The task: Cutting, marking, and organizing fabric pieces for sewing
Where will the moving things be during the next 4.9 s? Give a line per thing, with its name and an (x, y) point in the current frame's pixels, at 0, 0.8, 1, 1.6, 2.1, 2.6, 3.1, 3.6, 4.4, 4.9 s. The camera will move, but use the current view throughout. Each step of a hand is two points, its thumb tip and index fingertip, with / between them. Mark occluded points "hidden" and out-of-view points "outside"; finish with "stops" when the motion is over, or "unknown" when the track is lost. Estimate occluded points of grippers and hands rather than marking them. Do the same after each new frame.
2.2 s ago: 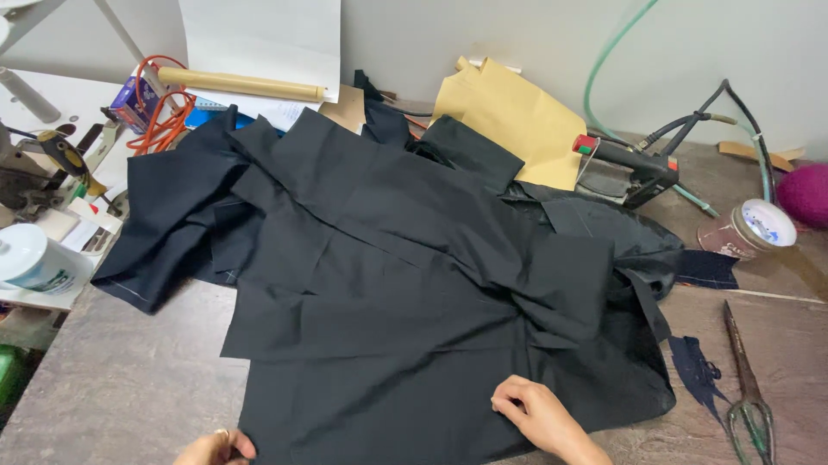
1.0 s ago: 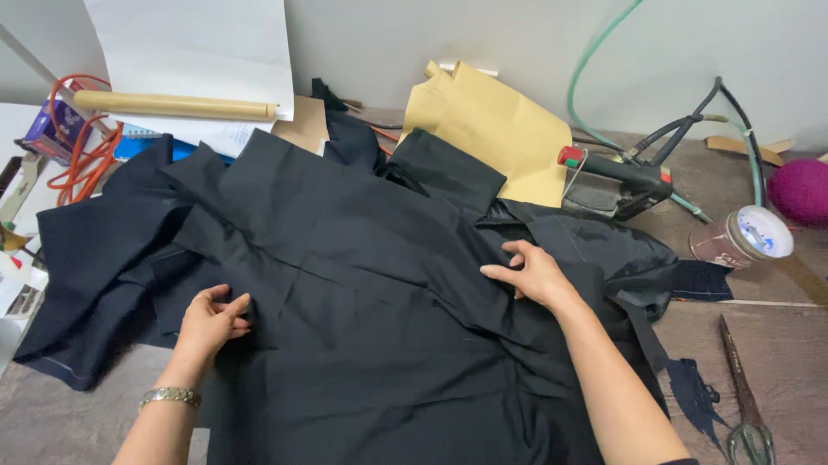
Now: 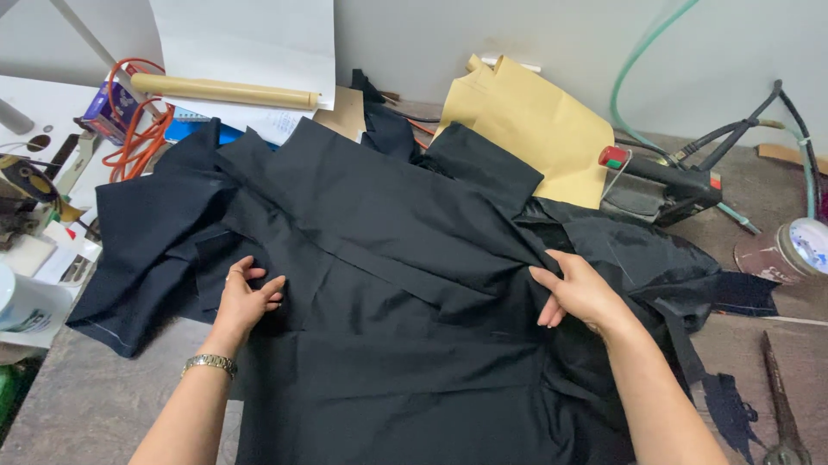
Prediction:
large matte black fabric: (408, 310) (429, 308) (445, 299) (430, 305) (424, 306) (444, 312) (439, 334) (443, 330) (432, 326) (435, 320)
left hand: (281, 278)/(252, 261) (281, 256)/(254, 231) (354, 352)/(351, 315) (362, 434)/(365, 434) (318, 442)/(312, 399) (297, 435)/(329, 420) outside (310, 449)/(317, 436) (293, 442)/(298, 391) (340, 452)/(324, 389)
right hand: (532, 271)/(548, 251) (541, 251)/(566, 203) (507, 323)/(503, 303) (538, 420)/(518, 422) (571, 332)/(555, 323) (670, 354)/(666, 354) (608, 422)/(623, 406) (622, 440)/(653, 433) (564, 422)/(565, 414) (643, 436)/(634, 405)

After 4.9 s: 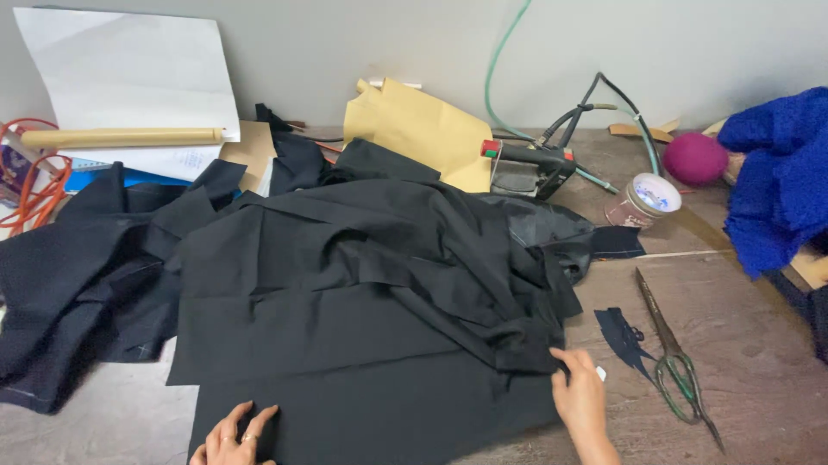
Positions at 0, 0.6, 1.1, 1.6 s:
large matte black fabric: (369, 316) (375, 316) (354, 313) (383, 332)
left hand: (294, 458)/(271, 405) (315, 443)/(313, 415) (285, 427)/(257, 391) (287, 429)/(257, 389)
right hand: (561, 375)/(551, 351) (491, 298)/(487, 284) (349, 207)/(344, 195) (365, 370)/(368, 369)

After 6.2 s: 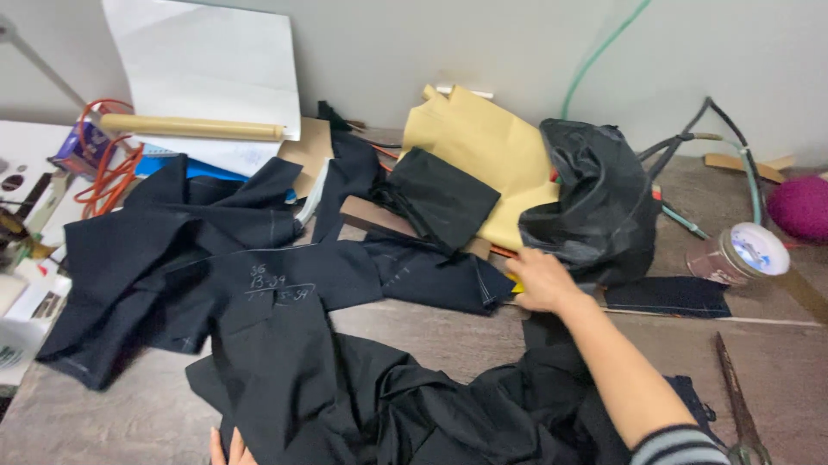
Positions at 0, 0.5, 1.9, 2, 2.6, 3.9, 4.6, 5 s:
large matte black fabric: (414, 407) (414, 407) (414, 407) (414, 407) (418, 414) (415, 436) (414, 428) (413, 382)
shiny black lining fabric: (595, 207) (595, 207) (577, 230) (561, 288) stops
long yellow ruler: (515, 280) (569, 310) (154, 450) (145, 455) (123, 424) (160, 418) stops
left hand: (268, 446)/(269, 429) (288, 455)/(277, 420) outside outside outside (285, 411)/(283, 408) (280, 381)/(288, 379) (322, 365)/(332, 337)
right hand: (522, 296)/(514, 274) (707, 342)/(702, 316) (599, 222)/(633, 192) (539, 260)/(555, 229) (511, 398)/(519, 385) (538, 437)/(540, 446) (566, 361)/(568, 371) (493, 401)/(496, 367)

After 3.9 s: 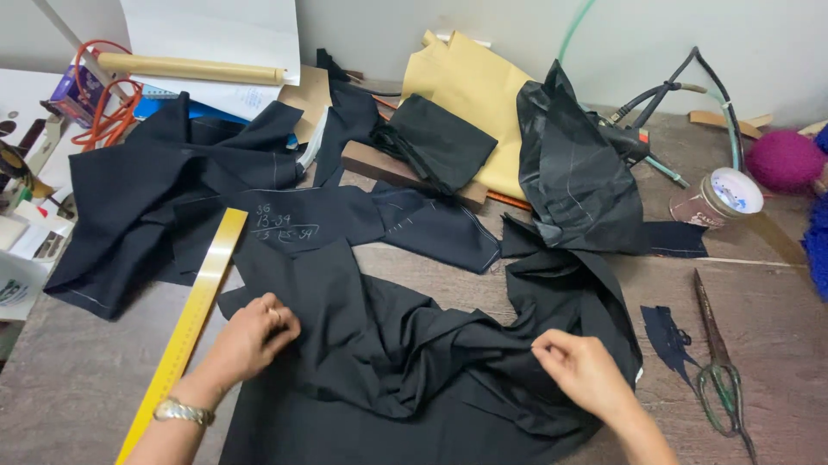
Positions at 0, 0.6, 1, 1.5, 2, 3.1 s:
large matte black fabric: (420, 362) (422, 347) (421, 307) (414, 312) (420, 310) (419, 306)
left hand: (297, 338)/(296, 336) (295, 303)/(303, 301) (337, 286)/(345, 260) (339, 391)/(352, 356) (394, 371)/(401, 334) (284, 341)/(266, 306)
right hand: (536, 354)/(538, 363) (563, 284)/(565, 293) (495, 321)/(498, 293) (494, 324)/(493, 307) (411, 377)/(413, 336) (500, 355)/(511, 324)

